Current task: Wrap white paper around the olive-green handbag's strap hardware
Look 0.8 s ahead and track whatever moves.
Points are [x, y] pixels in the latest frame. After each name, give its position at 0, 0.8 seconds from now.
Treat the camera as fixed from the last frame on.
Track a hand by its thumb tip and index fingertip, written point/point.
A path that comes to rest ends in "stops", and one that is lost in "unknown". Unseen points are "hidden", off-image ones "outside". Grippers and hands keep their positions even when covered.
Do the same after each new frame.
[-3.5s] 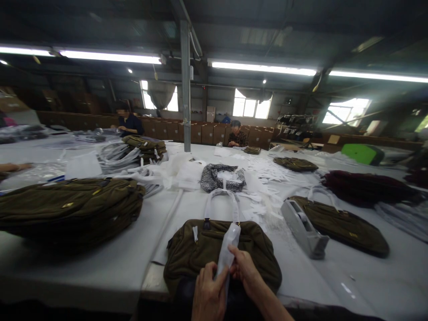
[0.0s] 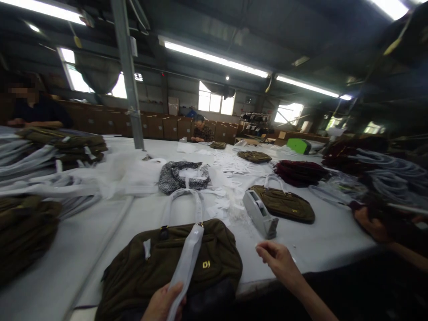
right hand: [259, 247]/[258, 251] [184, 270]/[195, 284]

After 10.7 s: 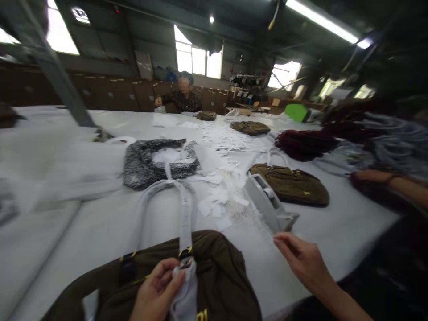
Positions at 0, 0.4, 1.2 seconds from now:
right hand: [275, 243]/[272, 244] [209, 265]/[206, 273] [192, 276]/[189, 284]

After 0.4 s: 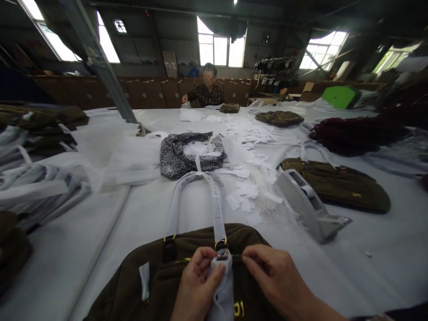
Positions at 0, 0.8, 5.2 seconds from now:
right hand: [247, 259]/[244, 265] [231, 266]/[228, 273] [228, 274]/[231, 271]

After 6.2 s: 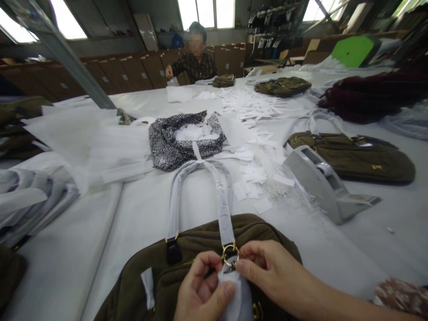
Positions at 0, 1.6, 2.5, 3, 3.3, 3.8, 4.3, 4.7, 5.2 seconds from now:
white paper-wrapped strap with metal clasp: [236, 298] [235, 315] [242, 313] [242, 316] [242, 315] [244, 312] [244, 316] [245, 316] outside
right hand: [235, 264]/[239, 273] [234, 261]/[231, 270] [238, 259]/[241, 277] [250, 268]/[252, 284] [247, 266]/[248, 281] [245, 269]/[248, 283] [254, 273]/[241, 276] [250, 287]/[244, 289] [240, 287]/[244, 285]

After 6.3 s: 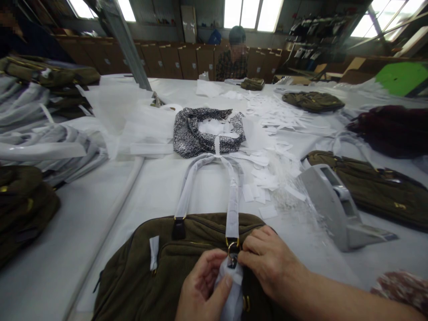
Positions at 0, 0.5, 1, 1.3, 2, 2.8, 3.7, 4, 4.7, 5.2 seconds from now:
white paper-wrapped strap with metal clasp: [231, 292] [233, 288] [233, 294] [230, 298] [230, 285] [235, 289] [235, 281] [241, 284] [231, 257] [232, 259]
left hand: [234, 277]/[225, 256] [227, 285]/[233, 284] [231, 280]/[228, 287] [229, 274]/[212, 263] [230, 249]/[225, 239] [234, 251]/[234, 252] [223, 238]/[222, 248] [228, 226]/[230, 239] [240, 212]/[236, 219] [236, 218]/[238, 221]
right hand: [246, 256]/[245, 267] [250, 267]/[241, 270] [235, 268]/[240, 277] [236, 272]/[236, 274] [247, 241]/[246, 247] [248, 241]/[241, 243] [253, 235]/[245, 228] [240, 236]/[237, 244] [247, 224]/[251, 233] [251, 225]/[254, 232]

